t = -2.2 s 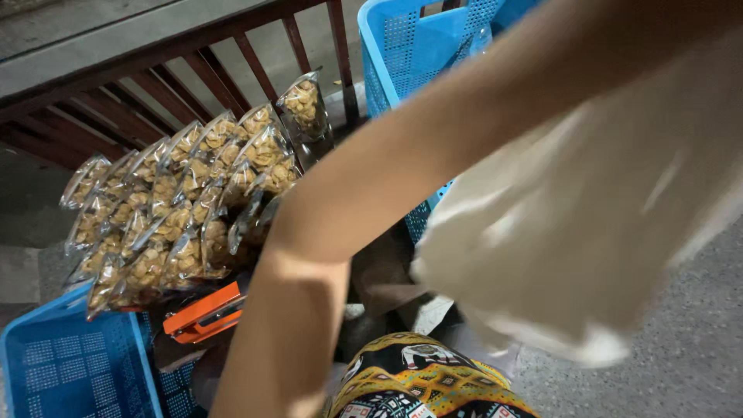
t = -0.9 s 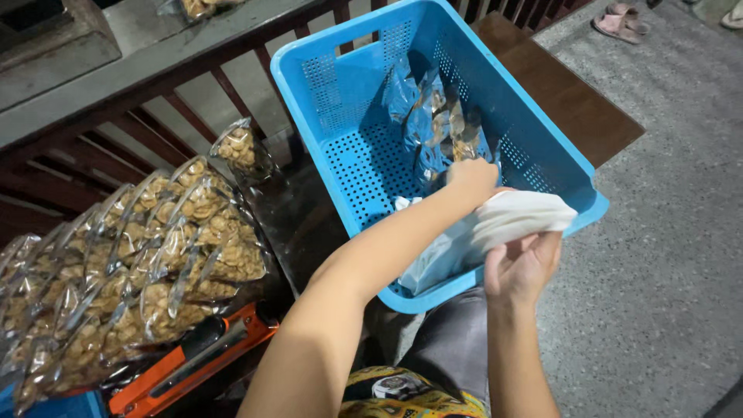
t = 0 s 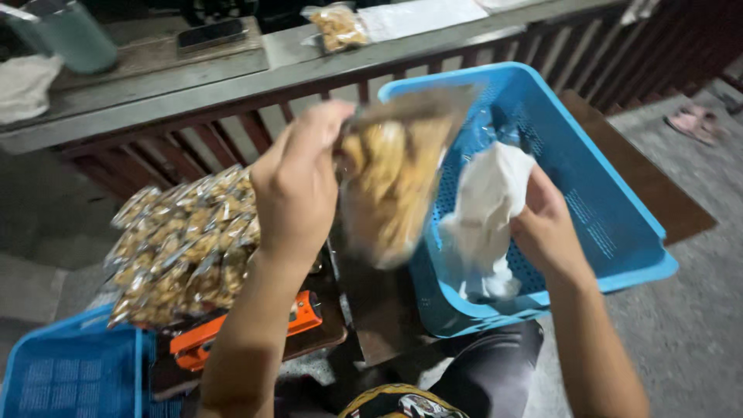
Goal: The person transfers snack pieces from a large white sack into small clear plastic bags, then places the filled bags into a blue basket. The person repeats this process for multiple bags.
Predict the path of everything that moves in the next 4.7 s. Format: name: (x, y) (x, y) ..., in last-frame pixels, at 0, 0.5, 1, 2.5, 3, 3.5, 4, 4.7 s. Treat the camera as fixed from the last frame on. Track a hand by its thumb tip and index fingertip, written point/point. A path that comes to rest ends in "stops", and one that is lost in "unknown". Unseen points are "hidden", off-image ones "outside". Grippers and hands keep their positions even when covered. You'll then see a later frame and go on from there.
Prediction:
white cloth: (488, 215) (405, 238) (396, 237) (404, 222) (394, 228) (392, 227) (398, 223) (403, 221)
clear and foil snack bag: (397, 174) (329, 282) (342, 281) (367, 329) (355, 322) (348, 297) (337, 282) (336, 271)
left hand: (332, 128)/(346, 115) (307, 221)/(308, 219) (320, 223)/(320, 232) (346, 257)/(367, 256) (343, 246)/(357, 249) (342, 236)/(353, 230) (319, 222)/(329, 228) (316, 215)/(320, 229)
right hand: (508, 203)/(502, 154) (381, 228)/(370, 222) (379, 230)/(368, 228) (370, 260)/(358, 247) (371, 269)/(350, 250) (361, 255)/(350, 237) (380, 248)/(365, 237) (383, 244)/(383, 234)

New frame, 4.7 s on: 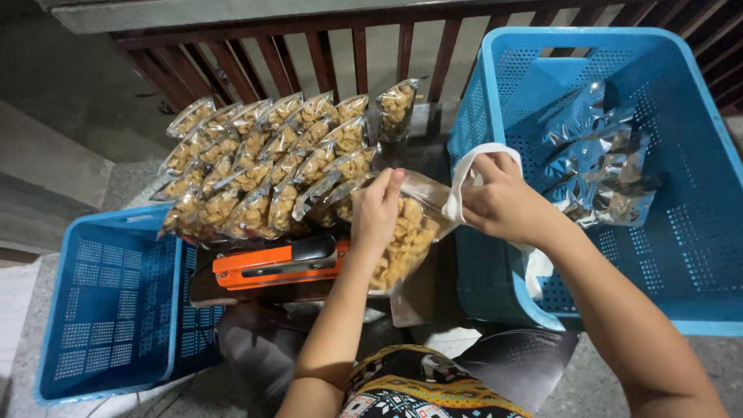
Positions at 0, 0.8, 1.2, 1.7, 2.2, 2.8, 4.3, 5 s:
white cloth: (493, 197) (479, 189) (478, 190) (487, 193) (487, 192) (490, 190) (500, 200) (507, 188)
clear and foil snack bag: (406, 235) (429, 253) (430, 254) (409, 228) (423, 248) (416, 244) (410, 225) (447, 184)
left hand: (400, 171)/(395, 186) (428, 192)/(435, 191) (423, 195)/(438, 205) (393, 180)/(401, 182) (427, 198)/(423, 198) (411, 186)/(415, 187) (388, 169)/(393, 169) (460, 206)/(420, 167)
right hand: (463, 218)/(465, 207) (459, 218)/(451, 206) (463, 223)/(455, 209) (471, 215)/(465, 199) (442, 226)/(440, 207) (446, 222)/(451, 212) (469, 203)/(469, 191) (495, 156)/(473, 142)

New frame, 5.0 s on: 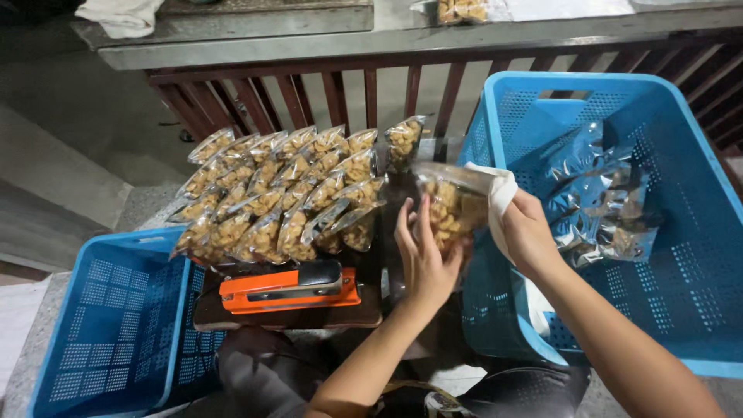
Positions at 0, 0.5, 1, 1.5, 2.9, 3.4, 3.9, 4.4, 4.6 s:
white cloth: (505, 221) (485, 213) (486, 206) (493, 215) (495, 225) (488, 211) (483, 216) (500, 226) (499, 236)
clear and foil snack bag: (447, 215) (444, 245) (447, 228) (424, 194) (381, 173) (399, 162) (396, 172) (434, 196) (416, 194)
left hand: (460, 237)/(421, 198) (413, 231)/(443, 206) (431, 224)/(439, 188) (415, 190)/(408, 166) (345, 173)/(372, 158) (354, 162)/(378, 138) (350, 168)/(391, 149) (426, 208)/(439, 193) (403, 211)/(421, 193)
right hand: (493, 190)/(472, 176) (450, 235)/(444, 205) (445, 219)/(449, 185) (456, 230)/(463, 225) (432, 250)/(432, 183) (466, 185)/(449, 186) (434, 257)/(416, 214) (444, 229)/(458, 182) (433, 243)/(437, 193)

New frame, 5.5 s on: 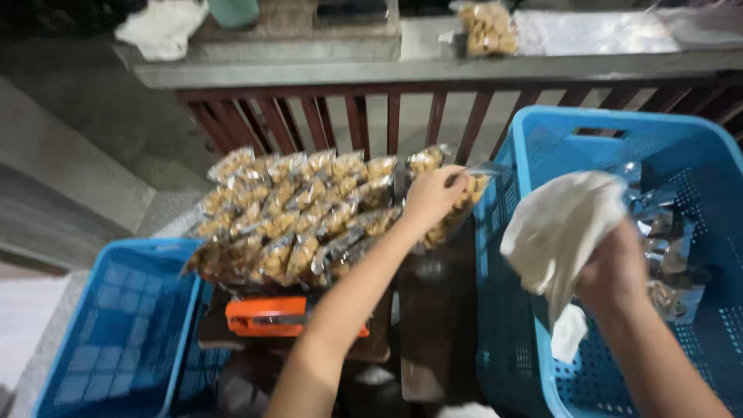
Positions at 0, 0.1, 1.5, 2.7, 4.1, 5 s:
white cloth: (560, 238) (594, 211) outside (533, 274) (542, 281) (552, 277)
clear and foil snack bag: (455, 203) (450, 196) (435, 170) stops
clear and foil snack bag: hidden hidden (651, 264) (430, 302) (455, 359) (432, 306)
left hand: (461, 177)/(462, 172) (455, 171)/(460, 169) (666, 271)/(655, 267) (440, 213)/(430, 217) (441, 293)/(446, 287) (434, 247)/(448, 245)
right hand: (612, 199)/(582, 186) (665, 189)/(639, 169) outside (517, 251)/(507, 241) (476, 317)/(460, 288) (474, 280)/(472, 267)

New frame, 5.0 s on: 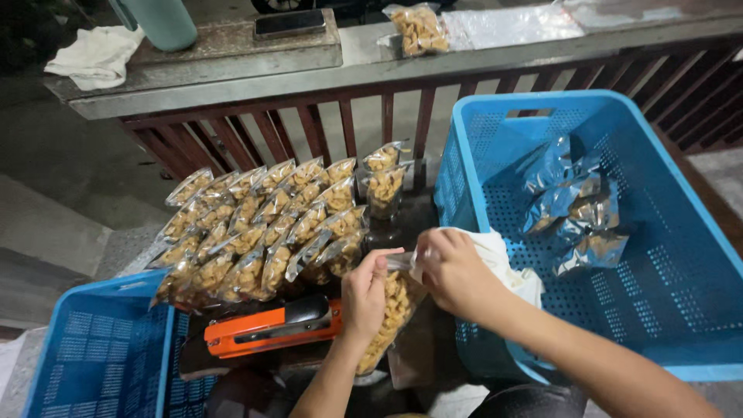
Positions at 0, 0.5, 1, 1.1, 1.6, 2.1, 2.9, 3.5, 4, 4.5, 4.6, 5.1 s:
white cloth: (488, 261) (486, 259) (467, 260) (463, 262) (465, 278) (470, 278) (462, 257) (459, 252) (469, 251) (469, 243) (464, 239) (456, 251)
clear and foil snack bag: (389, 308) (389, 290) (405, 324) (405, 328) (401, 322) (385, 290) (411, 298) (388, 304) (377, 293) (414, 245) (408, 244) (416, 261)
left hand: (384, 256)/(398, 252) (373, 241)/(386, 240) (397, 254)/(420, 262) (401, 257)/(423, 264) (403, 256)/(418, 270) (373, 239)/(389, 252) (409, 250)/(414, 249) (379, 247)/(391, 242) (355, 230)/(353, 237) (403, 243)/(363, 222) (443, 269)/(395, 232) (374, 252)/(428, 227)
right hand: (426, 279)/(421, 267) (435, 274)/(426, 260) (437, 290)/(427, 271) (435, 288)/(432, 274) (441, 296)/(441, 283) (457, 280)/(442, 269) (450, 272)/(444, 262) (434, 275)/(440, 260) (432, 263)/(449, 258) (455, 232)/(461, 231) (450, 237)/(447, 224) (414, 289)/(399, 254)

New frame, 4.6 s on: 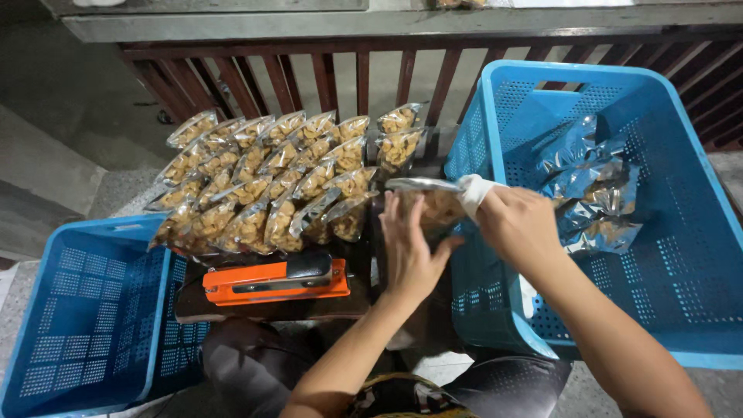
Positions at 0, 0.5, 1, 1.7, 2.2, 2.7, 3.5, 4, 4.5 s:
white cloth: (488, 209) (479, 221) (484, 216) (483, 216) (469, 220) (491, 218) (471, 213) (477, 214) (483, 234)
clear and foil snack bag: (427, 209) (432, 228) (428, 233) (391, 197) (355, 177) (384, 176) (408, 150) (399, 170) (362, 194)
left hand: (460, 238)/(415, 194) (392, 213)/(448, 194) (396, 218)/(438, 198) (374, 207)/(399, 194) (311, 191)/(324, 171) (302, 183)/(330, 156) (364, 167)/(414, 148) (384, 181)/(400, 164) (331, 190)/(352, 169)
right hand: (473, 206)/(472, 191) (429, 255)/(417, 218) (434, 244)/(420, 205) (417, 245)/(431, 185) (411, 257)/(410, 214) (455, 191)/(435, 188) (425, 266)/(412, 230) (417, 244)/(414, 201) (439, 235)/(437, 224)

